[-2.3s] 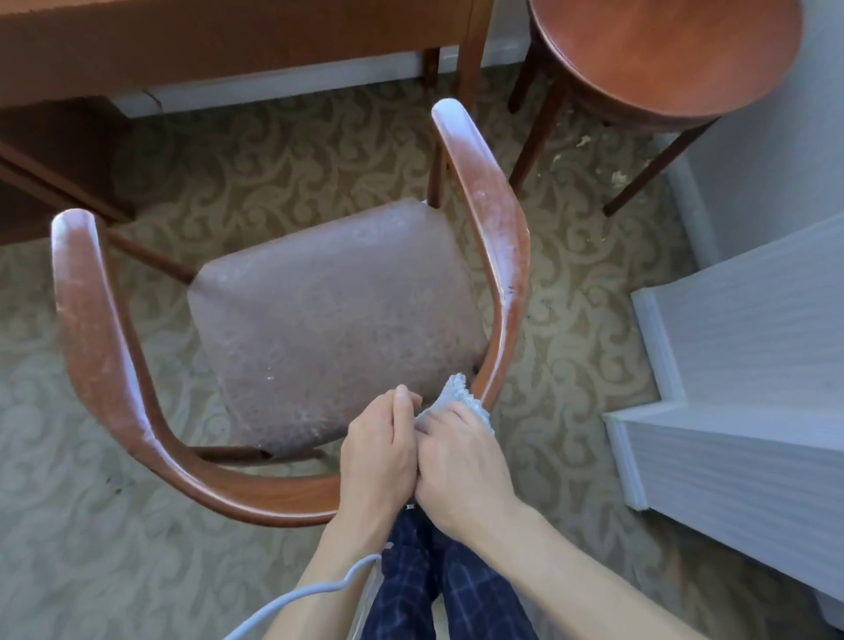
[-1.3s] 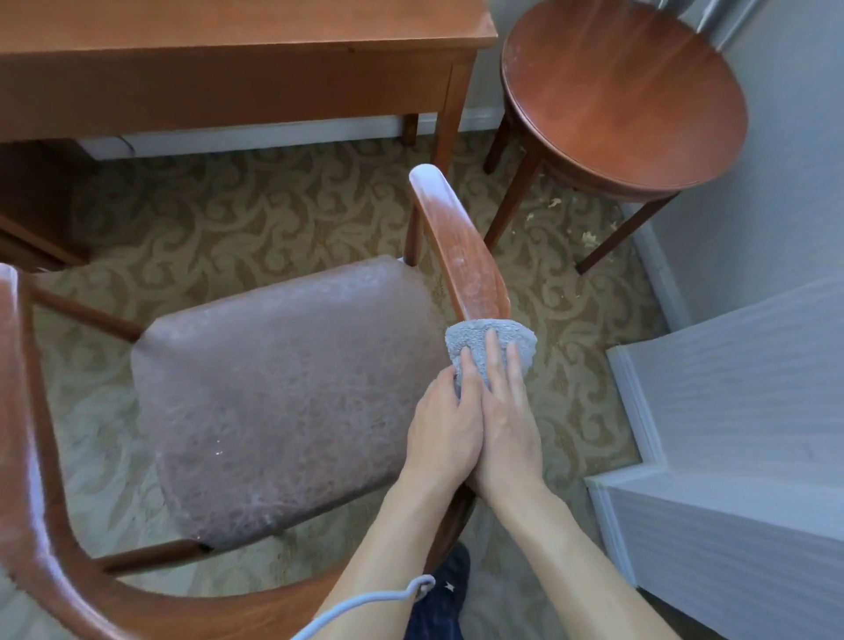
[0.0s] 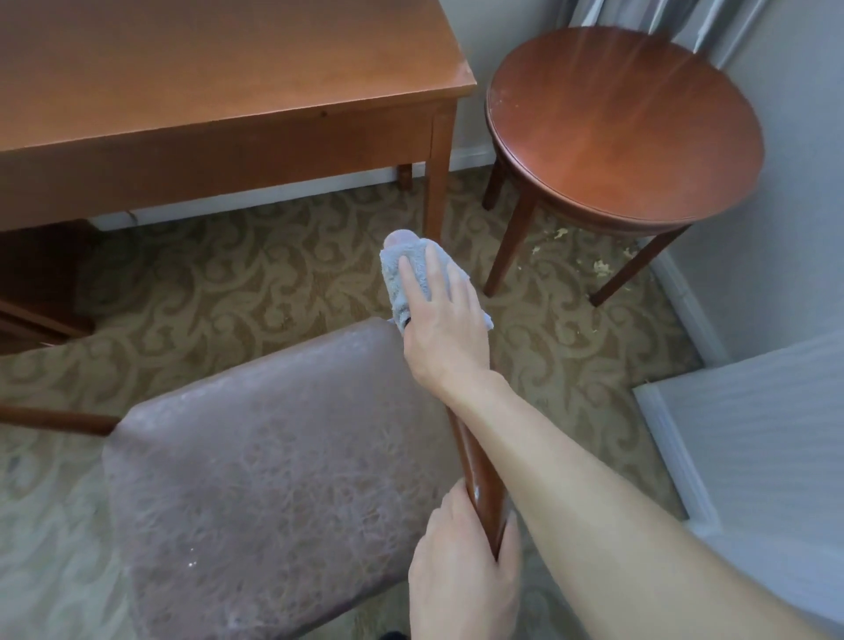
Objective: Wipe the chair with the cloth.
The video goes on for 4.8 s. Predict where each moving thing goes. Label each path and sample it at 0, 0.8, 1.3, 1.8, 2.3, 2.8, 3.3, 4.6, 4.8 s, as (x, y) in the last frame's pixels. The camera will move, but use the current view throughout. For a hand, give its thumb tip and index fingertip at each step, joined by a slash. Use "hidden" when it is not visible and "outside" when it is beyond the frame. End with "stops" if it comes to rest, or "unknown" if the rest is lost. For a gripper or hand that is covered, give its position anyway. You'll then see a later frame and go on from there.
light grey-blue cleaning cloth: (422, 278) (445, 327) (448, 338) (454, 355) (502, 444) (568, 460) (466, 267) (500, 379) (503, 426)
left hand: (518, 506)/(476, 471) (513, 512)/(489, 510) (514, 511)/(488, 509) (516, 512)/(487, 508) (524, 530)/(490, 512) (481, 419)/(451, 398) (453, 282)/(407, 258) (451, 286)/(402, 265) (461, 338)/(418, 299)
right hand: (409, 319)/(409, 252) (447, 356)/(453, 292) (446, 371)/(454, 303) (455, 389)/(457, 323) (508, 479)/(520, 410) (584, 462)/(565, 427) (470, 271)/(449, 268) (500, 382)/(488, 391) (507, 439)/(487, 412)

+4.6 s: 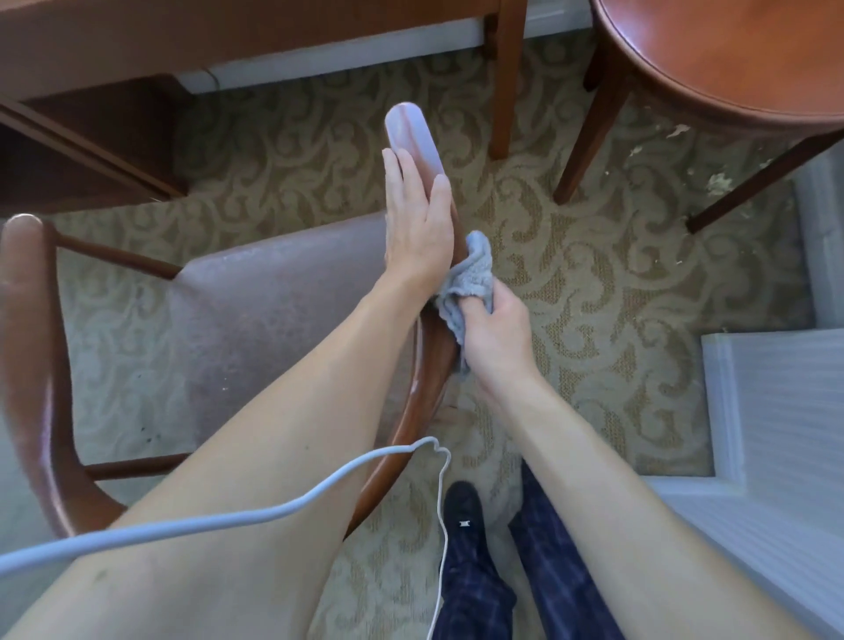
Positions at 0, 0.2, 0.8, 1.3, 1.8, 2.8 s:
light grey-blue cleaning cloth: (466, 286) (457, 334) (396, 471) (366, 501) (312, 555) (336, 521)
left hand: (436, 175)/(393, 146) (438, 237)/(404, 187) (387, 402)/(405, 386) (278, 512)/(312, 540) (279, 520)/(278, 572) (146, 536)/(192, 529)
right hand: (465, 289)/(448, 296) (454, 346)/(448, 317) (377, 499)/(417, 428) (353, 532)/(386, 470) (297, 547)/(282, 553) (312, 527)/(321, 505)

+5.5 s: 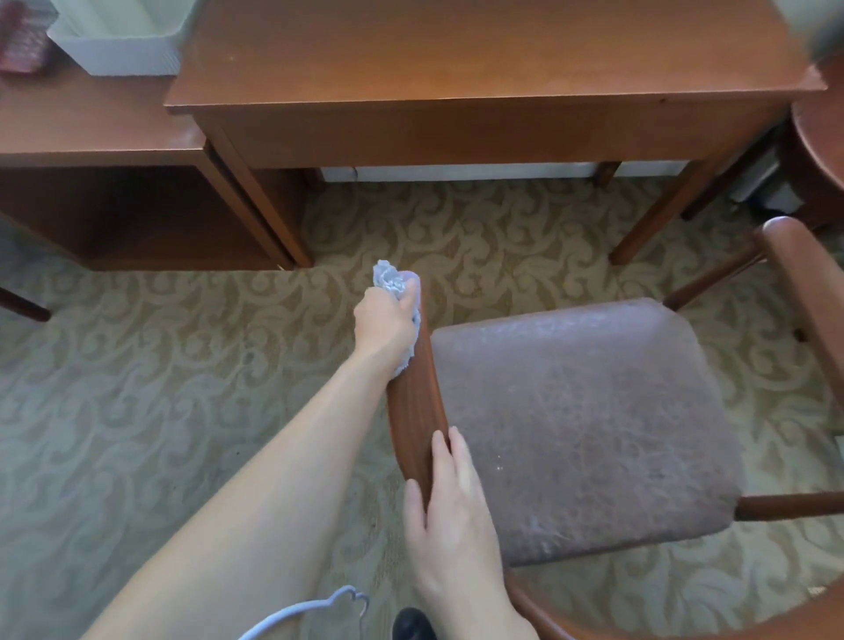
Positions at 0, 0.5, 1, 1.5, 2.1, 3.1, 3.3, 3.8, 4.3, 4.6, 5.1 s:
light grey-blue cleaning cloth: (396, 293) (398, 337) (408, 275) (434, 248) (598, 252) (628, 396) (613, 394) (637, 381) (702, 429) (676, 358) (670, 352)
left hand: (408, 282)/(400, 313) (431, 326)/(398, 358) (430, 269)/(407, 277) (443, 264)/(427, 264) (601, 222)/(594, 249) (606, 345)/(625, 341) (600, 349)/(622, 346) (613, 347)/(632, 341) (613, 348)/(628, 343) (659, 337)/(672, 332) (656, 334)/(658, 331)

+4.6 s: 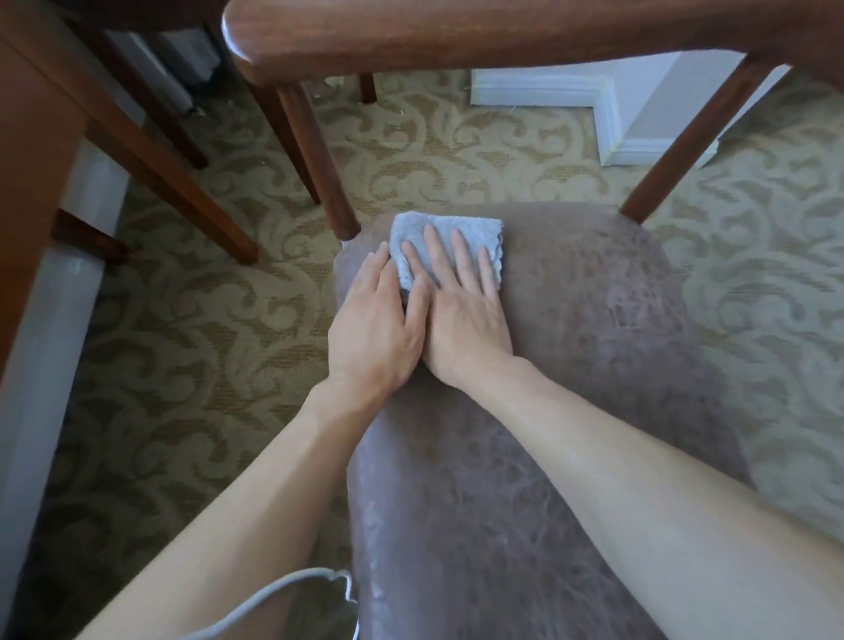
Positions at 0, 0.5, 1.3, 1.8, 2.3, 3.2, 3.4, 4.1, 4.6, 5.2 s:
light grey-blue cleaning cloth: (447, 249) (435, 255) (476, 267) (488, 301) (633, 308) (473, 417) (494, 427) (746, 497) (567, 440) (761, 603)
left hand: (420, 272)/(402, 245) (409, 272)/(397, 262) (422, 309)/(410, 272) (421, 328)/(408, 279) (425, 321)/(410, 277) (432, 393)/(435, 366) (457, 432)/(444, 415) (501, 430)/(501, 376) (516, 419)/(523, 381) (574, 416)/(602, 383)
right hand: (412, 298)/(413, 237) (390, 313)/(398, 244) (444, 311)/(447, 257) (455, 349)/(455, 296) (579, 337)/(595, 288) (407, 479)/(416, 409) (434, 490)/(444, 411) (664, 501)/(732, 449) (497, 458)/(540, 414) (681, 547)/(777, 564)

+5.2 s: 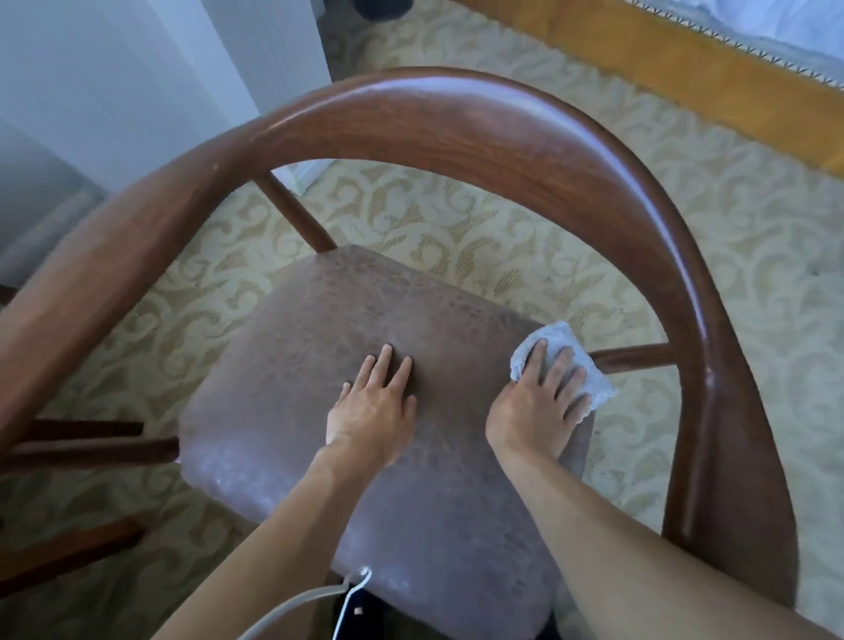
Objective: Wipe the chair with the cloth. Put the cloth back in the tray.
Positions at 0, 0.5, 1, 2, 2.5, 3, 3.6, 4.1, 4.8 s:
light grey-blue cleaning cloth: (561, 366) (463, 371) (466, 415) (452, 539) (484, 549) (505, 450) (396, 347) hidden hidden
left hand: (408, 389)/(406, 352) (410, 385)/(418, 348) (451, 374)/(453, 349) (460, 447)/(471, 402) (446, 471)/(457, 421) (442, 462)/(458, 417) (383, 281)/(398, 310) unknown
right hand: (517, 382)/(549, 341) (425, 401)/(446, 349) (399, 427)/(433, 388) (390, 557)/(430, 515) (434, 574)/(469, 522) (460, 461)/(487, 420) (454, 319)/(413, 331) unknown

